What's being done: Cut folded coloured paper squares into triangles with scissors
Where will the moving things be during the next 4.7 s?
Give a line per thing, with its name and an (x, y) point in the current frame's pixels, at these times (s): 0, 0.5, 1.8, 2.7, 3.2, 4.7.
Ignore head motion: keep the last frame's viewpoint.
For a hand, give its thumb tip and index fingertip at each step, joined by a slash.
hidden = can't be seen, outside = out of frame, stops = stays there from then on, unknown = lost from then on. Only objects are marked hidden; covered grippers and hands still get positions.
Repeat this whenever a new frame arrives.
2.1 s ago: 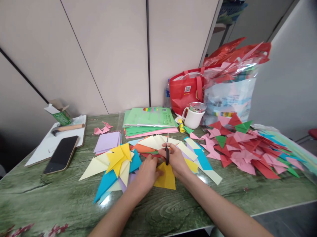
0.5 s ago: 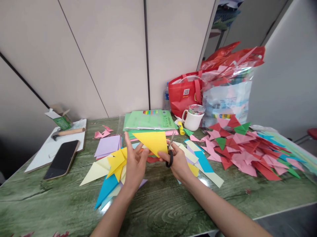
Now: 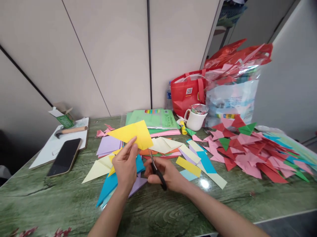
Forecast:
folded yellow paper: (134, 134) (140, 138) (143, 140) (143, 140) stops
left hand: (137, 145)/(134, 138) (145, 148)/(139, 139) (148, 149)/(143, 140) (148, 150)/(143, 139) (148, 149)/(142, 140) (150, 151)/(146, 138)

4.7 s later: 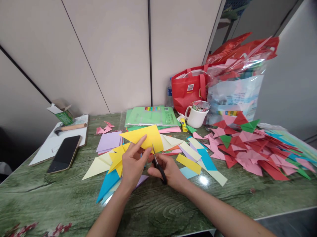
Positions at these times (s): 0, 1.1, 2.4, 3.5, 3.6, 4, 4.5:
folded yellow paper: (146, 138) (149, 139) (149, 139) (144, 140) (144, 140) (146, 140) (151, 144)
left hand: (150, 148)/(146, 135) (155, 151)/(153, 138) (153, 149)/(151, 136) (144, 146)/(138, 133) (144, 146)/(138, 132) (146, 147)/(140, 133) (153, 153)/(148, 137)
right hand: (147, 175)/(150, 164) (147, 172)/(152, 163) (148, 166)/(153, 163) (149, 172)/(145, 150) (149, 173)/(146, 149) (149, 173)/(147, 151) (149, 172)/(154, 162)

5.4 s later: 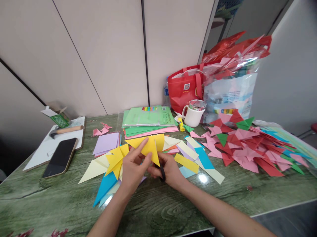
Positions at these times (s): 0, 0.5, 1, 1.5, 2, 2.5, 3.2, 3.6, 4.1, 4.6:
black-handled scissors: (161, 169) (163, 169) (162, 168) (174, 150) (163, 155) (164, 149) (154, 170) (149, 175) (150, 172) (153, 170)
folded yellow paper: (148, 145) (150, 147) (150, 148) (117, 147) (116, 150) (113, 154) stops
yellow paper strip: hidden (163, 142) (161, 143) (160, 163) (165, 159) stops
folded cream paper: (169, 142) (169, 142) (169, 142) (169, 142) (153, 142) (153, 138) (128, 136) (126, 135) (127, 134) (137, 137)
left hand: (150, 153)/(145, 138) (153, 155)/(149, 140) (154, 156)/(150, 140) (120, 146)/(113, 140) (120, 150)/(110, 147) (147, 150)/(148, 148) (128, 142)/(123, 134) (127, 141)/(124, 132) (134, 144)/(124, 133) (143, 149)/(135, 136)
right hand: (145, 171)/(153, 165) (146, 170)/(153, 161) (146, 168)/(155, 164) (165, 145)/(169, 144) (165, 154)/(159, 148) (161, 148)/(161, 145) (142, 177)/(143, 167) (140, 189)/(143, 171) (141, 189)/(143, 172) (143, 183)/(144, 168)

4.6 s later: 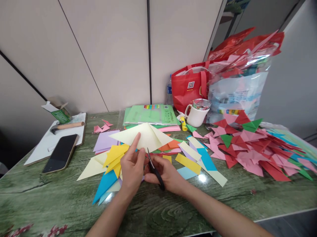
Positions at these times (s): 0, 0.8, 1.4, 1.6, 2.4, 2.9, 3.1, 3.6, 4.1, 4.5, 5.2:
folded cream paper: (139, 136) (138, 135) (138, 134) (138, 134) (138, 135) (144, 140) (144, 140) (144, 140) (144, 140) (146, 142) (145, 143)
left hand: (145, 148)/(137, 134) (145, 149)/(138, 134) (146, 149)/(138, 134) (146, 149)/(138, 134) (139, 146)/(132, 132) (144, 148)/(139, 135) (144, 148)/(139, 135) (144, 149)/(139, 135) (144, 149)/(139, 135) (148, 151)/(144, 136) (149, 152)/(145, 137)
right hand: (144, 184)/(145, 168) (143, 182)/(148, 169) (142, 179)/(148, 171) (142, 179)/(148, 171) (142, 175)/(146, 170) (143, 179)/(147, 165) (143, 179)/(147, 165) (143, 177)/(147, 165) (144, 173)/(149, 167) (144, 175)/(149, 165) (145, 172)/(152, 164)

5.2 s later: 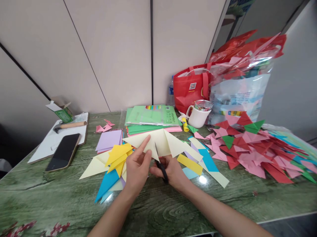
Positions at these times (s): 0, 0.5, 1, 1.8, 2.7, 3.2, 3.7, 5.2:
black-handled scissors: (161, 168) (161, 168) (161, 168) (158, 166) (156, 163) (161, 162) (161, 162) (162, 165)
folded cream paper: (148, 142) (148, 143) (148, 143) (143, 140) (139, 144) (148, 150) (148, 151) (150, 151)
left hand: (151, 151)/(148, 137) (151, 151)/(147, 137) (152, 152)/(147, 137) (146, 148)/(142, 135) (143, 143)/(141, 135) (151, 149)/(150, 141) (152, 150)/(150, 142) (148, 146)/(146, 137)
right hand: (147, 171)/(154, 164) (147, 170)/(150, 162) (148, 169)/(151, 163) (146, 173)/(151, 164) (148, 173)/(147, 144) (146, 174)/(152, 154) (147, 169)/(153, 158) (147, 167)/(156, 162)

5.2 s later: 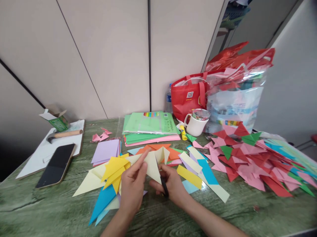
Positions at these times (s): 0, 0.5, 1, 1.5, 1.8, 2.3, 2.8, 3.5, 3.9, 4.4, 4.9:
black-handled scissors: (163, 182) (163, 180) (161, 177) (159, 175) (167, 168) (171, 167) (159, 156) (122, 163) (134, 151) (157, 162) (173, 153)
folded cream paper: (150, 163) (150, 164) (149, 165) (119, 161) (115, 162) stops
folded cream paper piece: (163, 155) (164, 156) (164, 158) (150, 163) (153, 167) (149, 150) (142, 155) (119, 120) (135, 116) (152, 126) (160, 120)
left hand: (148, 162)/(145, 151) (149, 164)/(148, 154) (146, 163)/(144, 153) (122, 161)/(124, 155) (138, 166)/(143, 151) (146, 157)/(147, 158) (142, 158)/(131, 140) (118, 128)/(118, 117) (133, 123)/(134, 114) (154, 133)/(150, 122) (164, 127)/(157, 118)
right hand: (147, 185)/(157, 179) (147, 187)/(155, 176) (146, 182)/(155, 177) (149, 178)/(154, 175) (155, 167)/(160, 164) (162, 162)/(166, 157) (147, 157)/(151, 148) (102, 172)/(117, 163) (114, 157)/(128, 154) (141, 165)/(148, 160) (159, 162)/(164, 154)

